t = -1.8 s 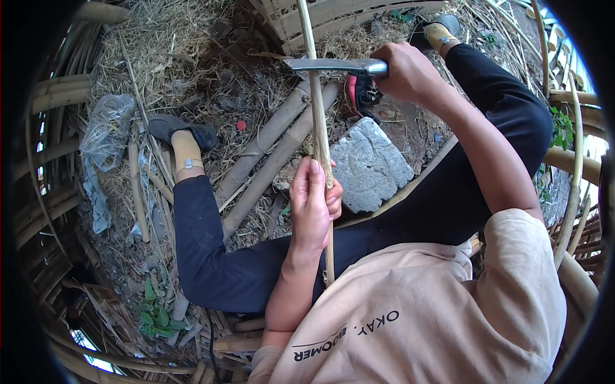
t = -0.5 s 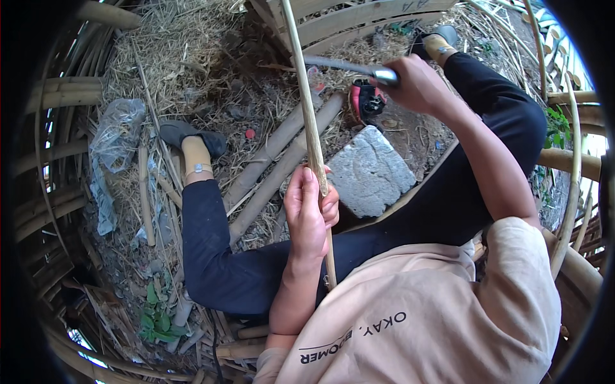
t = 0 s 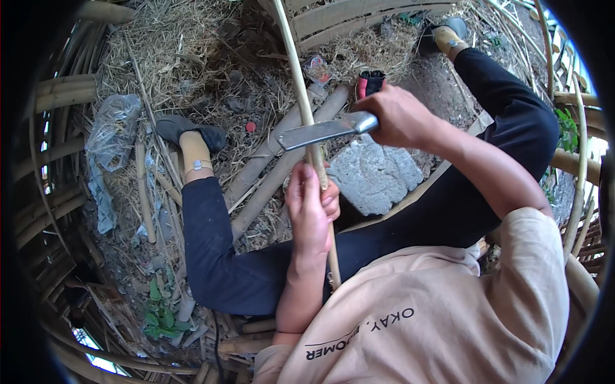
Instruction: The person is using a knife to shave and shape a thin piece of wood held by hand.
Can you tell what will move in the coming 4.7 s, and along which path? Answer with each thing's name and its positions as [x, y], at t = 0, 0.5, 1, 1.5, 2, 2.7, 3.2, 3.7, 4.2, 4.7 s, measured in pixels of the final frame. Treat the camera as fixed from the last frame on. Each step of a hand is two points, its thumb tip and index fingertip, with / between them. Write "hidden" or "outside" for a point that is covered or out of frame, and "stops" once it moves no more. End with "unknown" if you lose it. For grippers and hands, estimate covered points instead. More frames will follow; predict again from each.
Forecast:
large steel knife: [344, 126] [354, 82] [344, 102] [339, 105] [389, 26] [337, 118] [376, 77] [327, 119] [379, 68] [346, 120]
long thin wooden stick: [311, 139] [321, 137] [320, 140] [328, 138] [346, 144] [319, 153] [310, 146] [307, 147] [314, 144] [325, 143]
left hand: [306, 165]/[325, 164] [314, 163]/[335, 164] [314, 164]/[333, 166] [324, 161]/[341, 162] [318, 166]/[353, 166] [302, 168]/[332, 165] [302, 165]/[327, 157] [314, 165]/[325, 162] [322, 167]/[331, 161] [339, 170]/[339, 167]
right hand: [373, 122]/[370, 117] [385, 90]/[379, 84] [372, 87]/[370, 80] [375, 104]/[370, 96] [391, 43]/[403, 42] [367, 113]/[363, 104] [361, 96]/[372, 93] [365, 112]/[361, 103] [366, 82]/[376, 80] [372, 115]/[373, 105]

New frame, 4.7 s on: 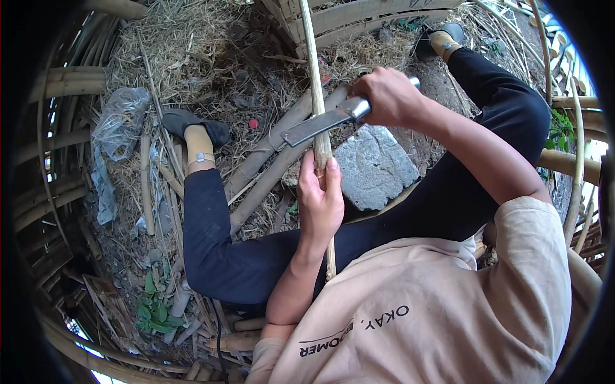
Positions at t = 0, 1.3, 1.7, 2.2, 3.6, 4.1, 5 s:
large steel knife: [342, 114] [338, 116] [337, 96] [357, 56] [336, 128] [346, 63] [349, 59]
left hand: [333, 157]/[334, 155] [331, 160]/[327, 170] [326, 150]/[324, 164] [324, 154]/[324, 168] [322, 157]/[334, 163] [317, 156]/[332, 165] [330, 160]/[327, 167]
right hand: [367, 109]/[368, 101] [368, 117]/[366, 111] [361, 85]/[356, 75] [372, 68]/[367, 61] [366, 123]/[364, 116] [376, 69]/[377, 66] [378, 63]/[376, 57]

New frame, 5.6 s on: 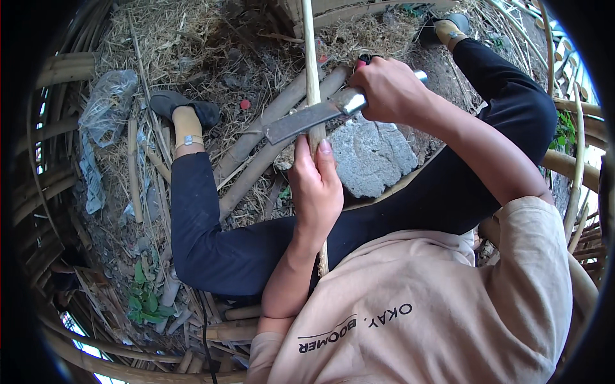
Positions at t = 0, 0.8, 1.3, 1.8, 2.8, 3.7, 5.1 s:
large steel knife: [332, 108] [325, 108] [350, 57] [330, 97] [355, 22] outside [357, 12]
long thin wooden stick: [316, 127] [314, 124] [320, 118] [309, 122] [319, 121] [322, 119] [335, 112]
left hand: [324, 140]/[325, 139] [324, 140]/[328, 144] [328, 145]/[333, 150] [320, 143]/[321, 149] [327, 141]/[333, 149] [331, 148]/[332, 157] [349, 146]/[350, 149]
right hand: [366, 101]/[366, 93] [354, 114]/[363, 105] [378, 66]/[374, 61] [361, 82]/[360, 78] [386, 29]/[378, 20] [399, 9]/[400, 7] [382, 27]/[386, 24]

